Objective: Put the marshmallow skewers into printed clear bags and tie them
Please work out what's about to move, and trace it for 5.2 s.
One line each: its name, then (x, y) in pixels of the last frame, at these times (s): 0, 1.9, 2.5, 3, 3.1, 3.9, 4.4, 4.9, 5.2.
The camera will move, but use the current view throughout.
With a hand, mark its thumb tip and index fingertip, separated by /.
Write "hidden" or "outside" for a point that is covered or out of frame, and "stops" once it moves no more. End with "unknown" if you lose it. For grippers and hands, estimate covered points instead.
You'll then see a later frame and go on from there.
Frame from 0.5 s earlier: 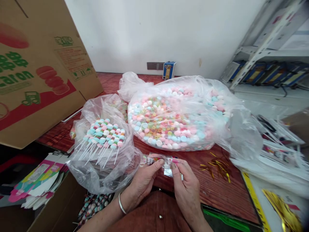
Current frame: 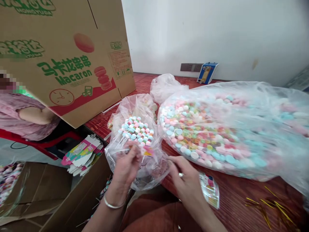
printed clear bag: (135, 152) (209, 170) (212, 173) (219, 173) (220, 174) (232, 183) (232, 185) (237, 184) (235, 182)
pastel marshmallow skewer: hidden (222, 200) (222, 198) (227, 198) (229, 197) (238, 197) (241, 204) (235, 188) (236, 183)
left hand: (140, 147)/(136, 146) (217, 166)/(214, 162) (219, 164)/(215, 161) (225, 165)/(224, 165) (222, 164)/(225, 167) (229, 169)/(235, 170) (234, 169)/(244, 178) (251, 185)/(250, 187) (268, 208)/(274, 215)
right hand: (169, 162)/(164, 160) outside outside outside (242, 228)/outside (252, 227)/(247, 223) outside outside (254, 224)/(239, 213)

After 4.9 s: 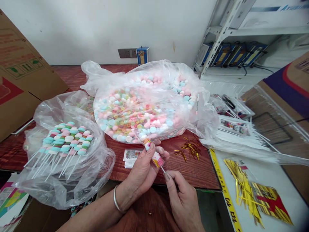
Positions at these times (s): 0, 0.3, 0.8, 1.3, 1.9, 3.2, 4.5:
printed clear bag: (150, 148) (154, 146) (152, 149) (149, 148) (155, 145) (150, 143) (171, 147)
pastel marshmallow skewer: (152, 151) (155, 146) (151, 148) (148, 147) (155, 145) (150, 142) (171, 147)
left hand: (156, 145)/(160, 145) (167, 155)/(173, 156) (167, 163)/(170, 153) (160, 158)/(163, 155) (159, 160)/(163, 162) (153, 156)/(155, 154) (156, 155)/(161, 153)
right hand: (166, 175)/(162, 181) (165, 169)/(160, 166) (166, 163)/(165, 174) (162, 163)/(159, 166) (158, 164)/(156, 170) (188, 149)/(185, 149) (161, 155)/(159, 162)

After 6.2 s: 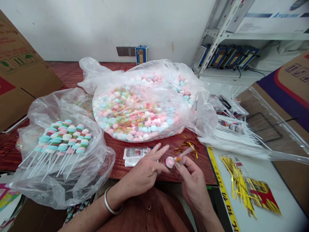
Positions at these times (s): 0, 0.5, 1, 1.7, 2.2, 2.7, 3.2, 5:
printed clear bag: (170, 162) (78, 169) hidden hidden hidden hidden hidden hidden
pastel marshmallow skewer: (170, 162) (78, 169) hidden hidden hidden hidden hidden hidden
left hand: (164, 170)/(175, 172) (98, 175)/(106, 161) unknown
right hand: (172, 164)/(174, 172) (151, 159)/(150, 159) (151, 150)/(149, 151) (152, 149)/(150, 151) (151, 157)/(155, 145) (151, 157)/(152, 161) (156, 156)/(155, 170) (123, 164)/(123, 167)

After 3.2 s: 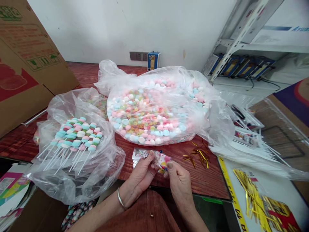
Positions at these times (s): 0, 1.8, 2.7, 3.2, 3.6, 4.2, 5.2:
pastel marshmallow skewer: hidden (130, 144) (183, 175) (182, 184) (182, 179) (180, 182) (188, 182)
right hand: (169, 162)/(166, 175) (139, 167)/(136, 169) (204, 202)/(195, 191) (202, 206)/(200, 220) (202, 206)/(193, 203) (201, 207)/(194, 218) (206, 202)/(206, 216)

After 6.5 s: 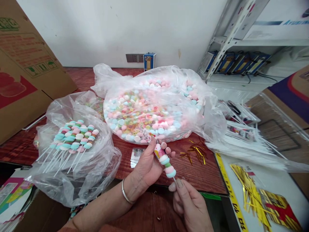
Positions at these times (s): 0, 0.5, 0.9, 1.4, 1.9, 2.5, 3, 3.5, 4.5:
printed clear bag: (154, 145) (161, 146) (153, 143) (162, 148) (161, 148) (161, 142) (163, 143) (164, 145) (177, 153)
pastel marshmallow skewer: (165, 161) (165, 156) (159, 152) (165, 152) (161, 148) (160, 140) (162, 142) (164, 144) (177, 153)
left hand: (155, 135)/(160, 142) (161, 140)/(169, 149) (158, 135)/(160, 135) (168, 144)/(171, 148) (170, 148)/(172, 149) (168, 152)/(170, 147) (170, 154)/(172, 154) (169, 159)/(169, 163) (163, 156)/(166, 163)
right hand: (177, 181)/(169, 192) (172, 174)/(168, 183) (172, 173)/(168, 172) (173, 172)/(169, 182) (172, 172)/(166, 173) (172, 163)/(169, 174) (174, 160)/(171, 166) (168, 166)/(165, 175) (198, 163)/(195, 167)

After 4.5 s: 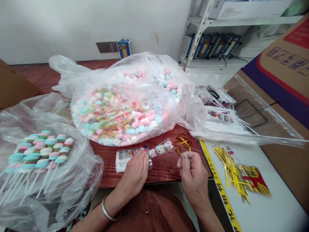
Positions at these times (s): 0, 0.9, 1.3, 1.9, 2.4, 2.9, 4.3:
printed clear bag: (162, 149) (160, 146) (158, 142) (158, 141) (156, 151) (160, 159) hidden
pastel marshmallow skewer: (162, 149) (160, 146) (158, 142) (158, 141) (156, 151) (160, 159) hidden
gold twist tie: (179, 153) (149, 155) (149, 153) (149, 152) (152, 163) (157, 178) hidden
left hand: (147, 155)/(152, 161) (150, 154)/(150, 156) (151, 152)/(150, 154) (146, 153)/(151, 151) (156, 162)/(163, 150) (153, 166)/(168, 166) unknown
right hand: (182, 155)/(180, 159) (153, 158)/(153, 163) (151, 157)/(151, 155) (153, 156)/(151, 161) (155, 162)/(154, 168) (158, 177)/(163, 186) (144, 149)/(141, 150)

